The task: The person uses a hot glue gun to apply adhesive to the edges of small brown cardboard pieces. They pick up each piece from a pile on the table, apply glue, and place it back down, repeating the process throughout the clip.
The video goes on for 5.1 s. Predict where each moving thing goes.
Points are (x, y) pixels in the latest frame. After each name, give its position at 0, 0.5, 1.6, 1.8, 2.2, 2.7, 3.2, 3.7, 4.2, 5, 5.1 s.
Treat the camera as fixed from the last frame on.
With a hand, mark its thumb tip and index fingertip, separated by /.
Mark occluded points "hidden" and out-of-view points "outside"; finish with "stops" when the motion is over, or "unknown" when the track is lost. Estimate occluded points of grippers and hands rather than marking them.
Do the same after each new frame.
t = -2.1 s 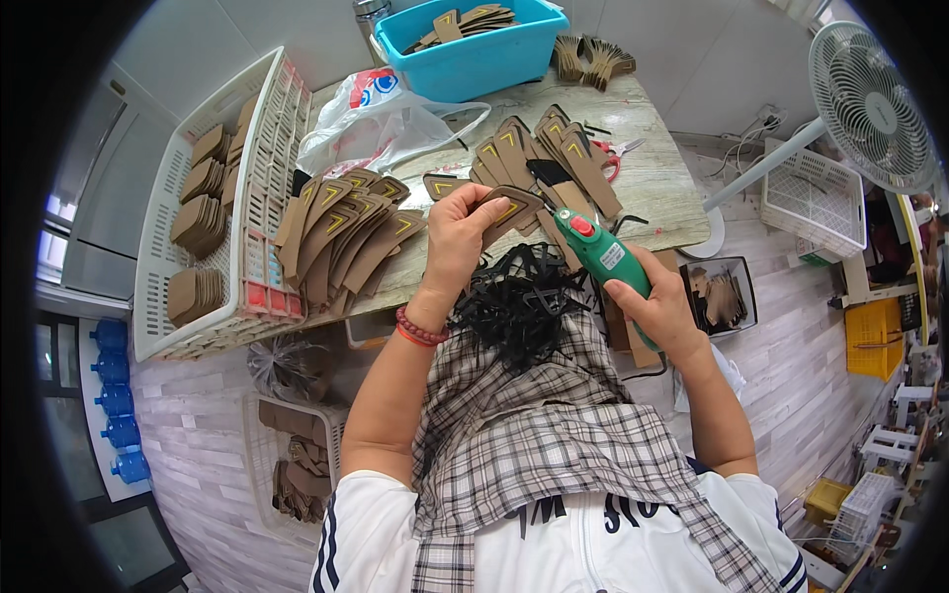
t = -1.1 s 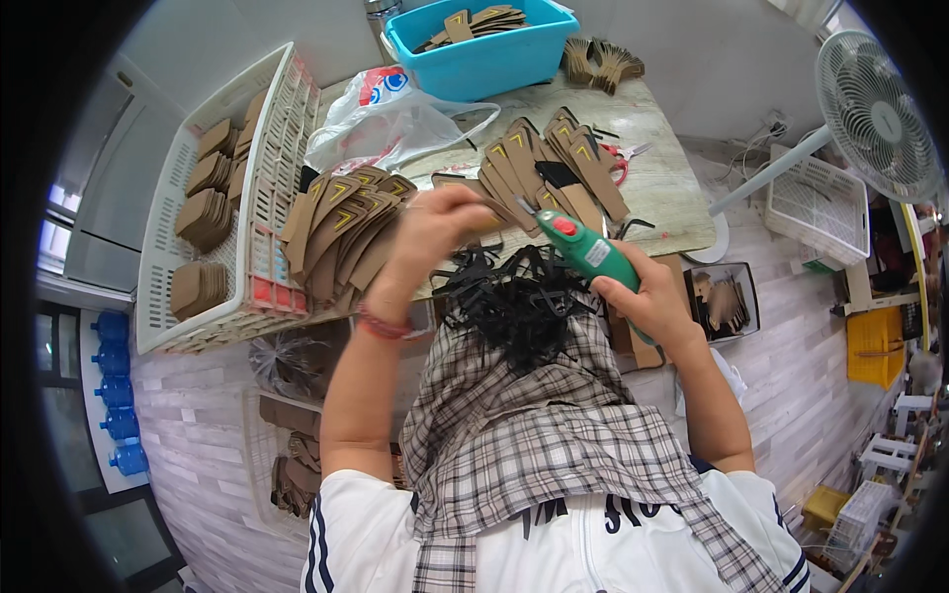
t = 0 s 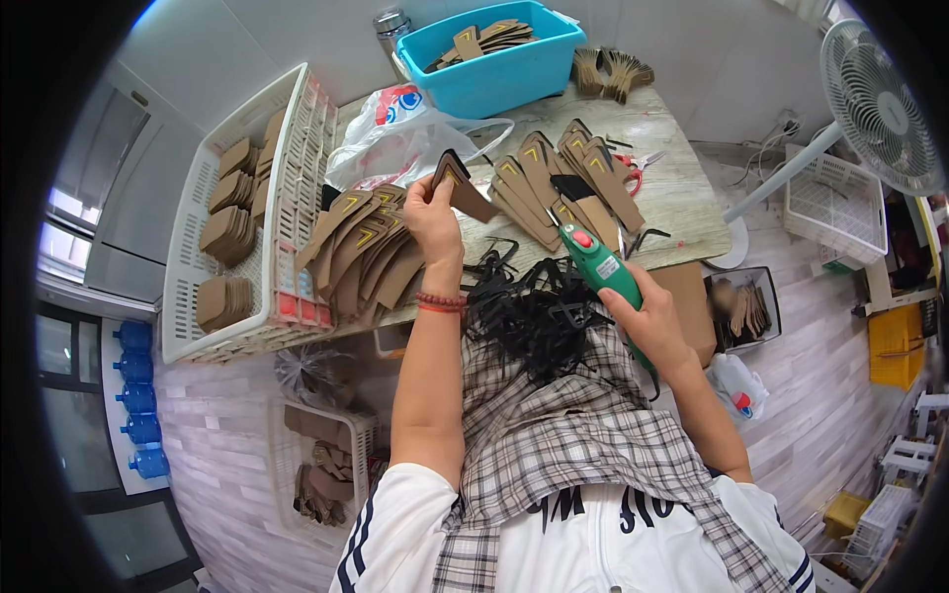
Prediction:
green electric cutting tool: (605, 270) (599, 260) (612, 264) (617, 270) (617, 278) (607, 280) (624, 288) (613, 297) (591, 262) (606, 257) (609, 254)
brown piece with yellow chevron: (464, 193) (533, 216) (528, 262) (516, 251) (507, 254) (510, 271) (313, 249) (325, 239) stops
brown piece with yellow chevron: hidden hidden hidden hidden (518, 192) (518, 192) (518, 192) (525, 200) (515, 207) (559, 249) (563, 256)
left hand: (449, 179)/(447, 176) (513, 188)/(513, 187) (537, 221)/(537, 220) (531, 225)/(528, 220) (527, 238)/(524, 230) (541, 257)/(540, 252) (386, 184)/(374, 176) (507, 179)/(492, 173) (498, 186)/(496, 182) (542, 217)/(542, 216) (544, 221)/(545, 220)
right hand: (602, 296)/(612, 270) (593, 287)/(604, 260) (608, 290)/(617, 261) (613, 298)/(621, 265) (619, 309)/(623, 266) (609, 311)/(613, 265) (622, 312)/(630, 284) (609, 317)/(618, 293) (586, 288)/(599, 259) (601, 280)/(609, 253) (603, 279)/(611, 252)

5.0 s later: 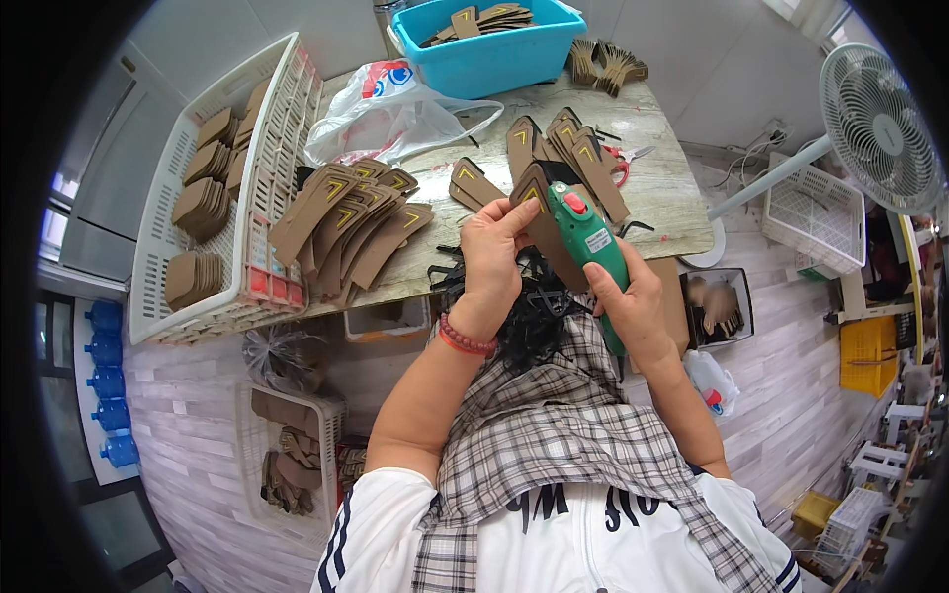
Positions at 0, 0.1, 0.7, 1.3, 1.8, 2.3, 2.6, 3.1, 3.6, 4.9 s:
green electric cutting tool: (593, 245) (596, 242) (603, 249) (607, 259) (575, 259) (601, 278) (598, 282) (588, 248) (596, 249) (603, 258)
brown piece with yellow chevron: (549, 233) (552, 240) (505, 233) (495, 212) (480, 243) (286, 225) (301, 206) stops
brown piece with yellow chevron: (480, 185) (480, 185) (480, 185) (480, 185) (480, 185) (480, 185) (497, 198) (530, 190) (547, 205) (519, 223)
left hand: (529, 201)/(529, 200) (531, 204)/(532, 204) (512, 197)/(515, 197) (501, 202)/(502, 200) (491, 227)/(491, 227) (363, 147)/(353, 149) (476, 189)/(453, 170) (499, 169)/(497, 166) (525, 185)/(524, 184) (519, 200)/(523, 201)
right hand: (588, 267)/(596, 241) (590, 267)/(598, 241) (597, 275)/(605, 246) (608, 290)/(610, 253) (578, 290)/(582, 249) (601, 301)/(607, 273) (598, 302)/(603, 278) (584, 270)/(593, 252) (590, 269)/(596, 251) (600, 282)/(609, 255)

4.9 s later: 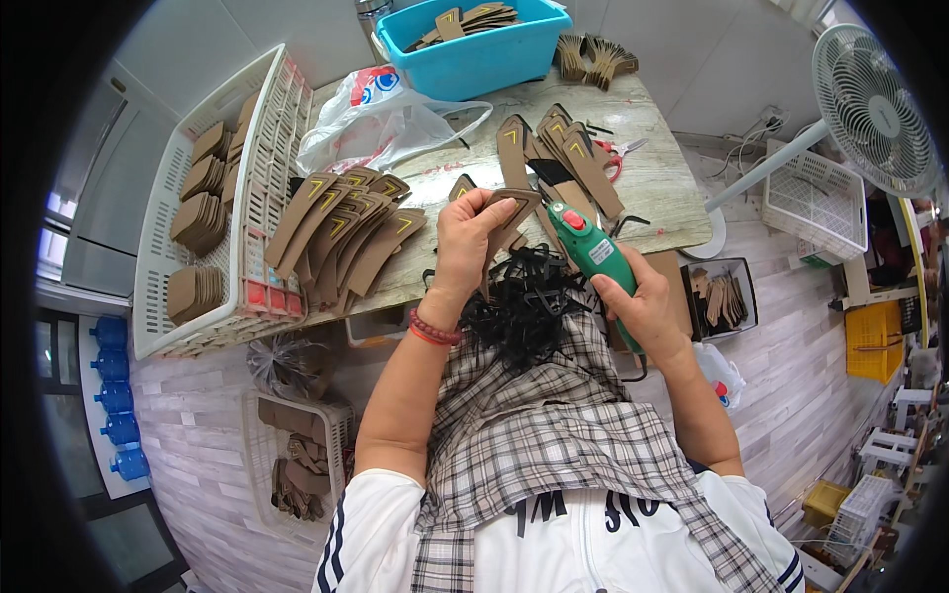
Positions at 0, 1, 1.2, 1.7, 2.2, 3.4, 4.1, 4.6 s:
brown piece with yellow chevron: (506, 225) (405, 201) (276, 215) (292, 209) stops
brown piece with yellow chevron: (463, 188) (463, 188) (463, 188) (490, 220) (524, 202) (514, 235) (507, 223) (518, 244)
left hand: (509, 201)/(514, 202) (414, 190)/(415, 190) (312, 167)/(303, 168) (474, 203)/(453, 198) (504, 179)/(501, 179) (515, 199)/(521, 201) (510, 211)/(511, 213) (532, 226)/(532, 228)
right hand: (595, 280)/(604, 251) (590, 282)/(597, 249) (603, 290)/(609, 261) (594, 291)/(601, 270) (577, 273)/(587, 249) (601, 278)/(607, 250) (609, 297)/(613, 256) (601, 288)/(608, 248)

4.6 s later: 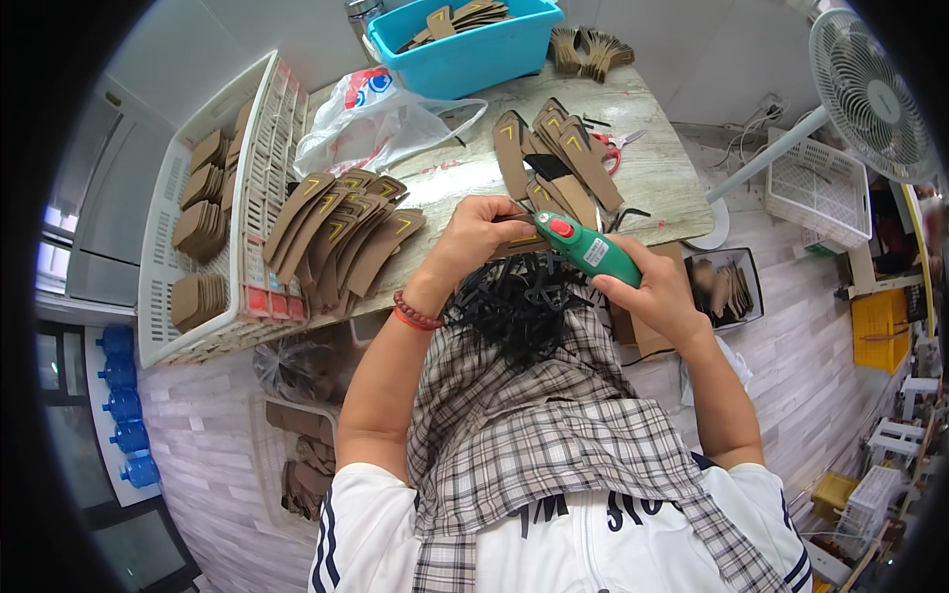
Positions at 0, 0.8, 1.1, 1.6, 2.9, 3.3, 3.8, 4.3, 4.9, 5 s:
green electric cutting tool: (595, 254) (609, 269) (596, 230) (596, 222) (617, 238) (612, 245) (631, 225) (630, 259) (628, 262) (621, 251)
brown piece with yellow chevron: (513, 242) (442, 192) stops
brown piece with yellow chevron: (509, 153) (515, 145) (502, 148) (543, 173) (517, 192) (515, 206) (455, 182) (423, 204) stops
brown piece with yellow chevron: hidden hidden hidden hidden hidden hidden hidden hidden (546, 222) (521, 203)
brown piece with yellow chevron: hidden hidden hidden hidden hidden hidden hidden hidden (597, 197) (566, 188)
left hand: (528, 223)/(528, 224) (505, 148)/(494, 135) (486, 130)/(484, 127) (524, 160)/(522, 158) (516, 181)/(521, 184) (519, 199)/(519, 201) (473, 179)/(473, 178) (570, 176)/(533, 161) (540, 171)/(516, 165) (509, 177)/(505, 180)
right hand: (600, 282)/(606, 241) (608, 288)/(615, 267) (593, 253)/(602, 234) (591, 244)/(599, 225) (617, 265)/(622, 235) (615, 274)/(620, 237) (621, 248)/(629, 228) (627, 276)/(630, 264) (625, 278)/(627, 265) (618, 270)/(622, 257)

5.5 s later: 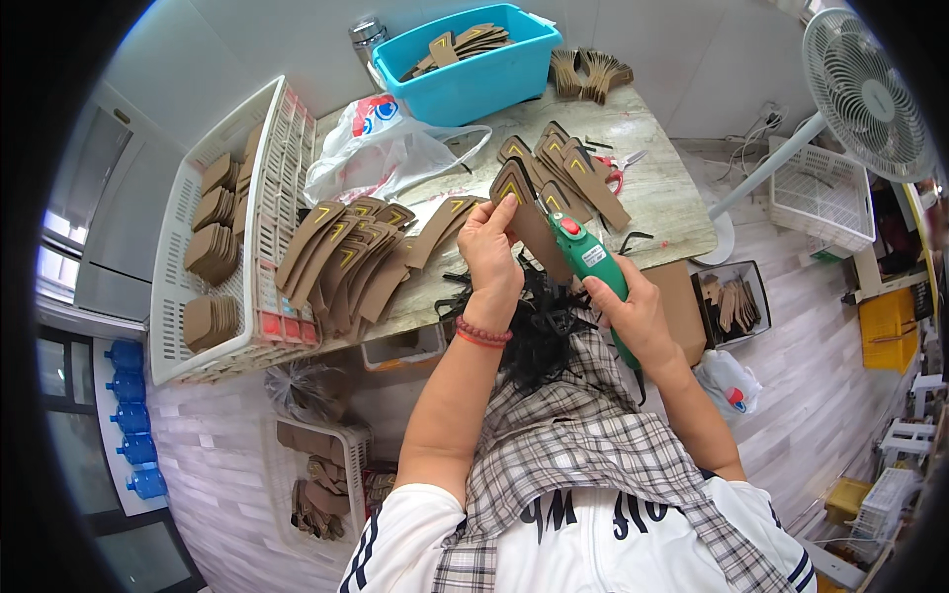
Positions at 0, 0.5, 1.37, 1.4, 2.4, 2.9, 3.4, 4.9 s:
green electric cutting tool: (592, 259) (593, 255) (612, 258) (612, 258) (593, 263) (635, 273) (620, 260) (613, 253)
brown piece with yellow chevron: (532, 225) (546, 230) (519, 248) (518, 248) (518, 255) (427, 236) stops
brown piece with yellow chevron: (558, 200) (558, 200) (558, 200) (558, 200) (558, 200) (558, 200) (570, 200) (516, 247)
left hand: (506, 194)/(505, 199) (529, 205)/(530, 211) (521, 217)/(527, 214) (519, 216)/(526, 214) (523, 238)/(521, 242) (530, 207)/(507, 198) (544, 191)/(536, 186) (527, 211)/(532, 212)
right hand: (588, 283)/(597, 266) (591, 278)/(598, 260) (609, 282)/(614, 259) (609, 283)/(615, 260) (598, 293)/(603, 259) (631, 289)/(635, 277) (616, 279)/(622, 266) (607, 281)/(616, 252)

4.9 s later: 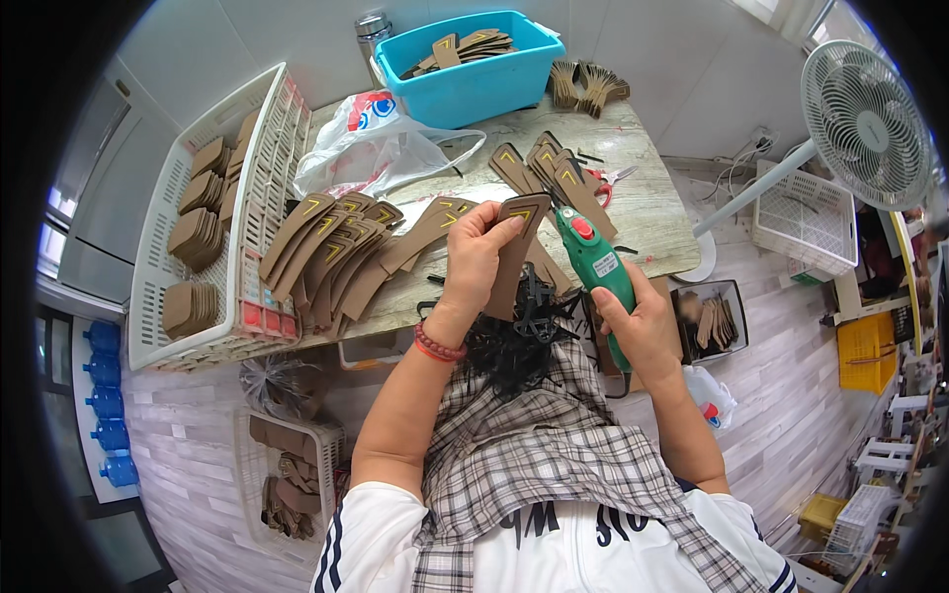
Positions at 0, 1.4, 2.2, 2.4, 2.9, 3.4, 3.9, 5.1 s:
green electric cutting tool: (601, 265) (580, 272) (602, 294) (597, 288) (587, 284) (594, 275) (596, 280) (599, 297)
brown piece with yellow chevron: (512, 252) (496, 251) (422, 232) stops
brown piece with yellow chevron: (549, 268) (549, 268) (534, 256) (533, 239) (538, 246) (553, 272) (525, 279) (504, 262)
left hand: (519, 218)/(524, 220) (509, 244)/(507, 245) (524, 230)/(511, 224) (522, 219)/(519, 215) (527, 215)/(524, 214) (543, 236)/(541, 234) (536, 238)/(539, 235) (522, 258)/(520, 254)
right hand: (594, 292)/(604, 264) (583, 300)/(590, 261) (599, 311)/(606, 295) (593, 308)/(602, 290) (583, 306)/(592, 287) (589, 297)/(595, 279) (593, 303)/(599, 282) (603, 324)/(605, 292)

